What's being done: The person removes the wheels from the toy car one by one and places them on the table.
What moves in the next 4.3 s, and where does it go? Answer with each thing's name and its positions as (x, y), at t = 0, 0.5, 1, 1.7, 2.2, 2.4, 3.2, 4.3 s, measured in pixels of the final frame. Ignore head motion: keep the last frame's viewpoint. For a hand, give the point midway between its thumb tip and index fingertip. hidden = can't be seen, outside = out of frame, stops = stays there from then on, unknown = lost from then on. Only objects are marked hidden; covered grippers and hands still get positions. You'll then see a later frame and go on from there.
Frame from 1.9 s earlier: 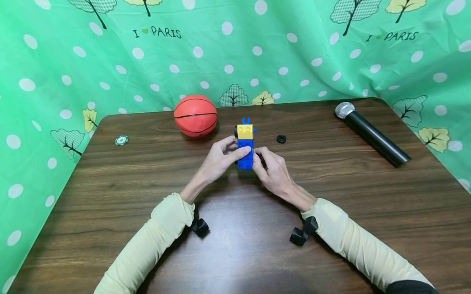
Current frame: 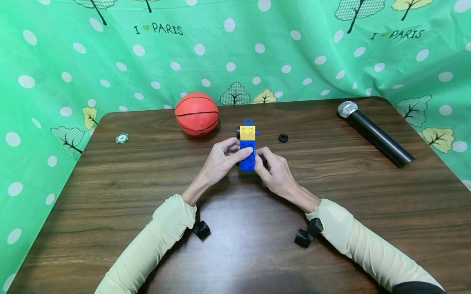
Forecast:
blue and yellow toy car: (247, 146) (247, 146) (243, 144) (239, 141) (239, 143) stops
black toy wheel: hidden hidden (265, 161) (266, 149) (266, 152) (267, 151) (283, 146) (298, 137)
black toy wheel: (238, 132) (237, 133) (233, 132) (228, 129) (229, 131) stops
right hand: (262, 158) (263, 158) (266, 159) (267, 146) (272, 151) (274, 151) (290, 144) (305, 136)

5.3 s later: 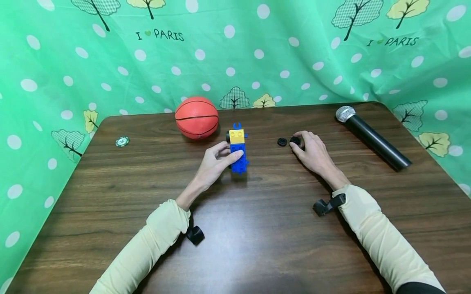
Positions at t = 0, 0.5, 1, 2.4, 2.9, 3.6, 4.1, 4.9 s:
blue and yellow toy car: (238, 149) (237, 149) (240, 152) (249, 162) (245, 159) (238, 154) (239, 157) (243, 161)
black toy wheel: hidden hidden hidden (234, 153) (234, 148) (244, 136) (247, 141) (251, 144)
black toy wheel: (227, 138) (228, 138) (234, 137) (259, 152) (259, 151) (252, 163) (250, 168) (252, 173)
left hand: (246, 150) (246, 150) (249, 154) (253, 151) (246, 144) (243, 137) (246, 141) (252, 146)
right hand: (301, 139) (303, 138) (302, 135) (270, 146) (267, 151) (254, 161) (261, 150) (258, 142)

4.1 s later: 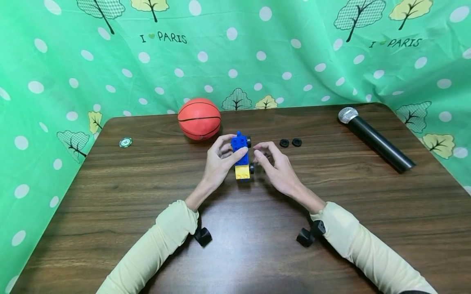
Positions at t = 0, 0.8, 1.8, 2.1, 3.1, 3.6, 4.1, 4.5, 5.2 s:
black toy wheel: (249, 142) (253, 145) hidden hidden hidden (252, 146) (265, 145) (264, 146) (277, 146)
right hand: (263, 151) (260, 143) (261, 144) (263, 145) (262, 146) (261, 143) (266, 142) (267, 144) (282, 145)

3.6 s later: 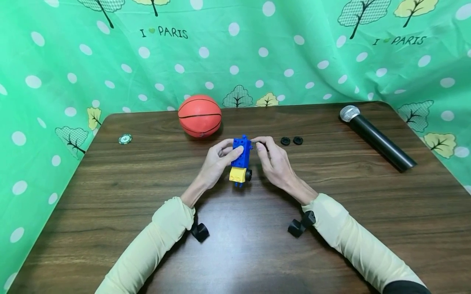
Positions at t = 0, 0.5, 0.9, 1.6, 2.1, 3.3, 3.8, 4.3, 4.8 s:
black toy wheel: (254, 145) (267, 143) (266, 144) (279, 144) (294, 141) (313, 139) stops
right hand: (263, 142) (268, 141) (269, 142) (284, 144) (300, 139) (321, 138) (319, 139) (318, 138) (319, 134)

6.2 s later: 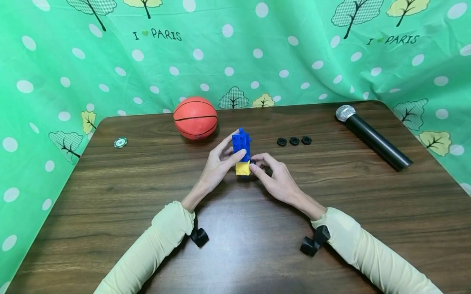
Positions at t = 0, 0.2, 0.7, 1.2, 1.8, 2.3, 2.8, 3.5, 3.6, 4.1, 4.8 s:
left hand: (247, 141) (249, 144) (249, 148) (250, 149) (251, 147) (249, 149) stops

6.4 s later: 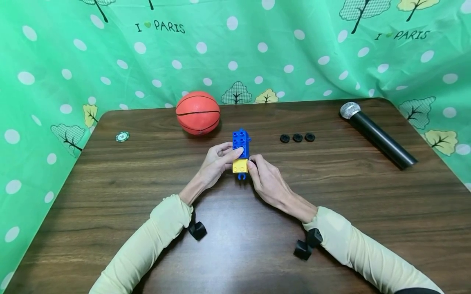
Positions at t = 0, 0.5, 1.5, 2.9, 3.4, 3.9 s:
black toy wheel: (252, 162) (252, 160) hidden (275, 151) (296, 145) (315, 141)
right hand: (255, 164) (255, 162) (258, 157) (281, 152) (302, 145) (321, 139)

